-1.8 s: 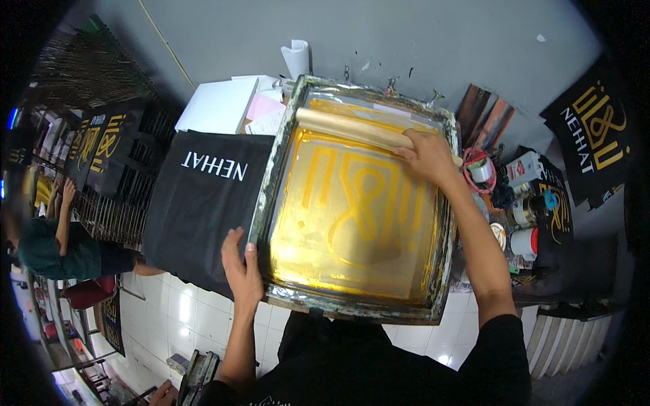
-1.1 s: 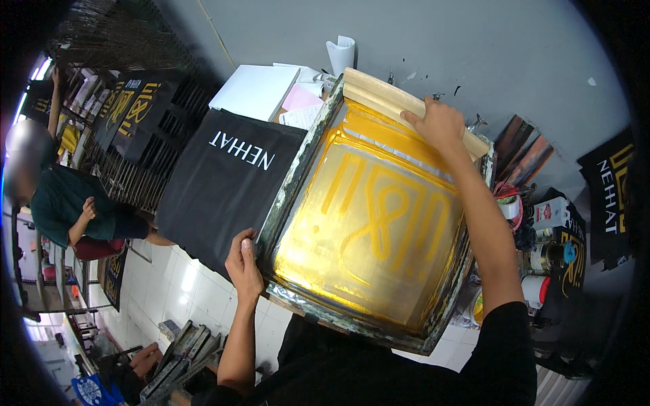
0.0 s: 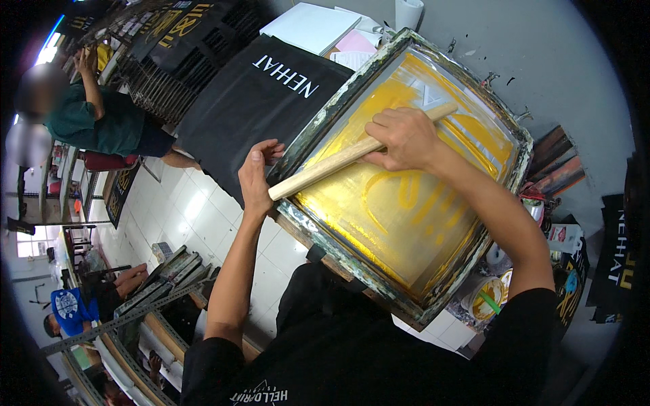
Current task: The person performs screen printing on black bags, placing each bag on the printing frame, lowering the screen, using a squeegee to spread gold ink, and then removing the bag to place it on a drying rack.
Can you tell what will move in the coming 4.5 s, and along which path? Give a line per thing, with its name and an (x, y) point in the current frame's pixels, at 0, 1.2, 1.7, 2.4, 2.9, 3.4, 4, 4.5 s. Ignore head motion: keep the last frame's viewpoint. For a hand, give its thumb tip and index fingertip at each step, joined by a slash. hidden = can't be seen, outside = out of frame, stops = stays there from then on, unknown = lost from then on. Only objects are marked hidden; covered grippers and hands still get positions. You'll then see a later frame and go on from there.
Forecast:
wooden squeegee: (361, 150) (463, 110) (479, 96) (470, 178) (465, 208) (481, 108) (463, 114) (460, 105)
screen printing frame: (401, 183) (401, 171) (405, 176) (413, 180) (417, 172) (416, 174) (411, 171) (409, 173)
left hand: (255, 149)/(275, 143) (253, 145)/(271, 142) (256, 145)/(274, 143) (285, 167)/(295, 144) (291, 173)/(301, 147) (293, 168)/(297, 145) (290, 152)/(291, 134) (419, 77)/(414, 63)
right hand: (370, 156)/(380, 136) (473, 121)/(480, 108) (478, 104)/(495, 105) (470, 192)/(487, 214) (462, 211)/(476, 238) (482, 138)/(493, 142) (465, 128)/(477, 120) (465, 130)/(492, 138)

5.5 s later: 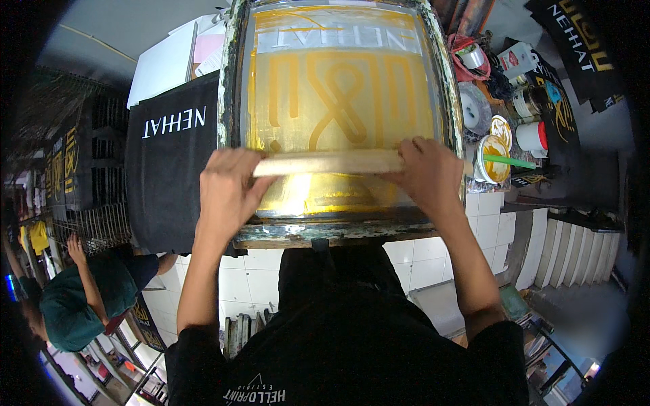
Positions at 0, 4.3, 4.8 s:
black NEHHAT bag: (171, 167) (344, 118) (346, 115)
left hand: (271, 177)/(261, 160) (425, 66)/(389, 22) (425, 60)/(382, 16)

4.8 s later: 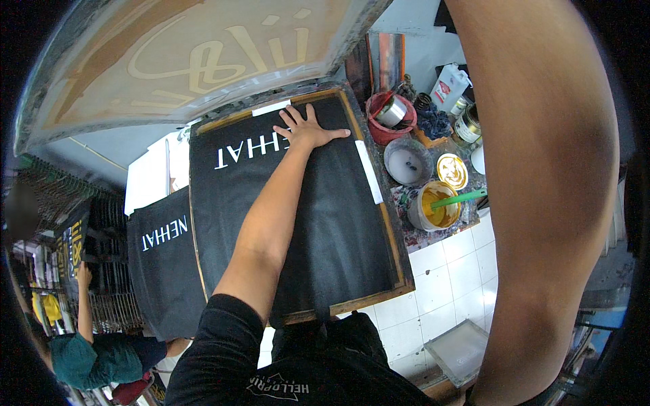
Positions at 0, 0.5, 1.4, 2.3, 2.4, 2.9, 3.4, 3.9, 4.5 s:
wooden squeegee: hidden hidden (276, 268) (254, 132) (252, 128) (252, 144) (263, 200) (285, 294) (253, 290)
screen printing frame: hidden (206, 60) (280, 200) (281, 204) (283, 207) (283, 207) (283, 207) (283, 207) (268, 192)
left hand: (349, 136)/(305, 106) (319, 114)/(289, 91) (271, 321)/(278, 317) (262, 325)/(279, 315) (257, 328)/(278, 321) (211, 163)/(204, 158) (220, 218)/(211, 207) (234, 310)/(227, 299) (211, 326)/(121, 331)

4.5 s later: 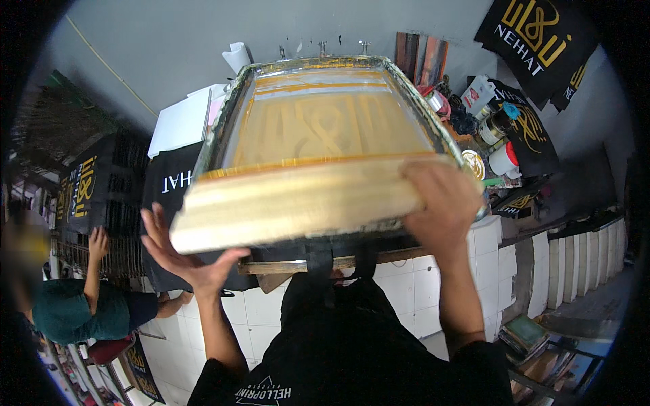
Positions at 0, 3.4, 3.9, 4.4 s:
screen printing frame: (327, 137) hidden hidden (310, 9)
black NEHHAT bag: (168, 203) (332, 171) (332, 169) (350, 155)
left hand: (252, 252)/(143, 238) (391, 118)/(359, 83) (392, 115)/(357, 81) (373, 68)/(352, 57)

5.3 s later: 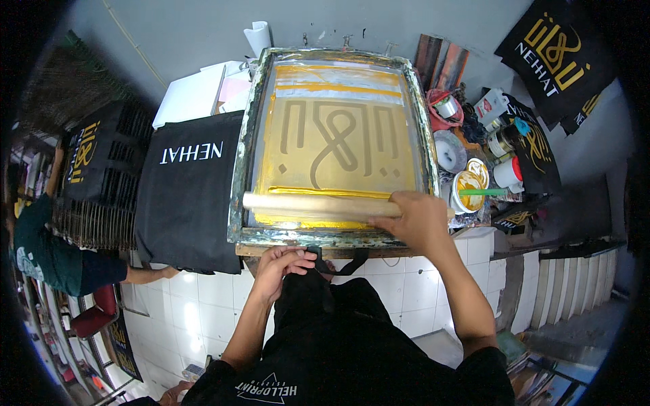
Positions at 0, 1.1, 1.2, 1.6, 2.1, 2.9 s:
wooden squeegee: (343, 209) (343, 78) (339, 81) (339, 104) (338, 172) (341, 215)
left hand: (300, 253)/(306, 250) (295, 182)/(303, 174) (292, 111)/(288, 94) (291, 105)/(288, 95) (282, 174)/(279, 161) (261, 248)/(180, 211)
right hand: (377, 220)/(397, 208) (355, 90)/(376, 77) (351, 94)/(375, 83) (354, 118)/(379, 105) (363, 182)/(384, 169) (404, 222)/(405, 203)

